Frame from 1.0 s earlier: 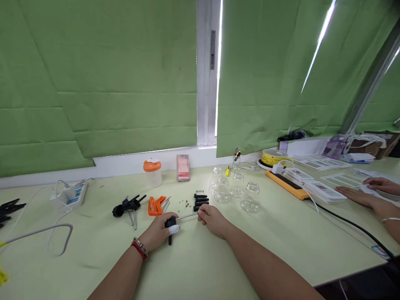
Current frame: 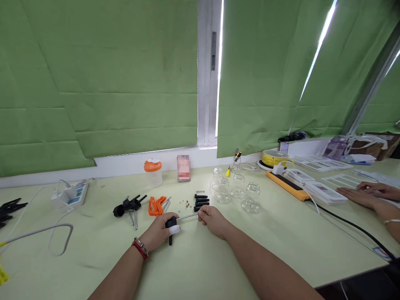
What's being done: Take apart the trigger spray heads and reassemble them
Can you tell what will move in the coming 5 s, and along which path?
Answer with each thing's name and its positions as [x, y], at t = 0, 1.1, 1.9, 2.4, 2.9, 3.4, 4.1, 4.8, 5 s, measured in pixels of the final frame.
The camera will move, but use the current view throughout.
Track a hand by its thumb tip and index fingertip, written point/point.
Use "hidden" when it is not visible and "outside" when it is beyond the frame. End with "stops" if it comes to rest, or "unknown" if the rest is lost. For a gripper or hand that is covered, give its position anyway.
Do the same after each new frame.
black spray head with metal tube: [173, 222] [172, 222] [172, 223] [130, 204] [94, 226] [83, 235] stops
black spray head with metal tube: [119, 211] [119, 211] [119, 211] [119, 211] [119, 211] [119, 211] [119, 211] [121, 204] [127, 203]
left hand: [180, 227]/[180, 221] [179, 227]/[180, 221] [179, 228]/[180, 222] [137, 202]/[133, 198] [104, 224]/[100, 226] [120, 216]/[123, 200] [120, 217]/[121, 213] [125, 205]/[118, 194] [130, 203]/[125, 193]
right hand: [199, 212]/[200, 219] [199, 216]/[200, 218] [199, 217]/[200, 220] [198, 214]/[200, 220] [198, 215]/[200, 221] [194, 224]/[187, 223] [192, 221]/[187, 220] [188, 206]/[186, 204] [189, 205]/[188, 208]

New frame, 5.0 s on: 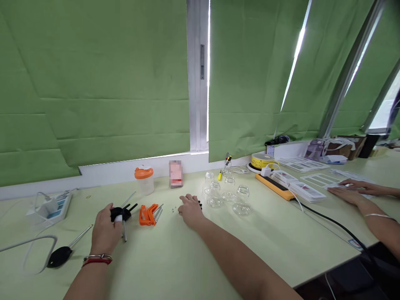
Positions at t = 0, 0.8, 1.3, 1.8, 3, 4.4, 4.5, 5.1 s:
black spray head with metal tube: [116, 214] [154, 220] [166, 225] [169, 232] stops
left hand: [119, 214]/[113, 203] [151, 229]/[157, 213] [165, 236]/[171, 221] [167, 241]/[176, 221] [173, 233]/[175, 228] stops
right hand: [182, 212]/[181, 215] [196, 209]/[198, 211] [192, 211]/[195, 213] [191, 213]/[194, 215] [194, 216]/[197, 218] [192, 217]/[196, 223] stops

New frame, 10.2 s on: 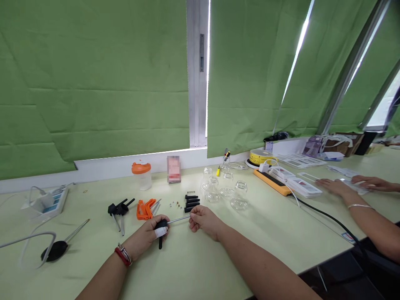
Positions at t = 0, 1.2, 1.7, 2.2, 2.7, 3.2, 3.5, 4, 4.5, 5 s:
black spray head with metal tube: [162, 226] [162, 225] [161, 225] [161, 225] [161, 226] [161, 226] [116, 208] [86, 226] [77, 236] [77, 236]
left hand: [169, 229]/[171, 225] [168, 228]/[171, 225] [169, 228]/[171, 224] [169, 228]/[171, 224] [169, 228]/[171, 225] [171, 229]/[172, 225] [124, 204]/[119, 200] [98, 226]/[87, 220] [127, 221]/[127, 213] [124, 223]/[124, 218]

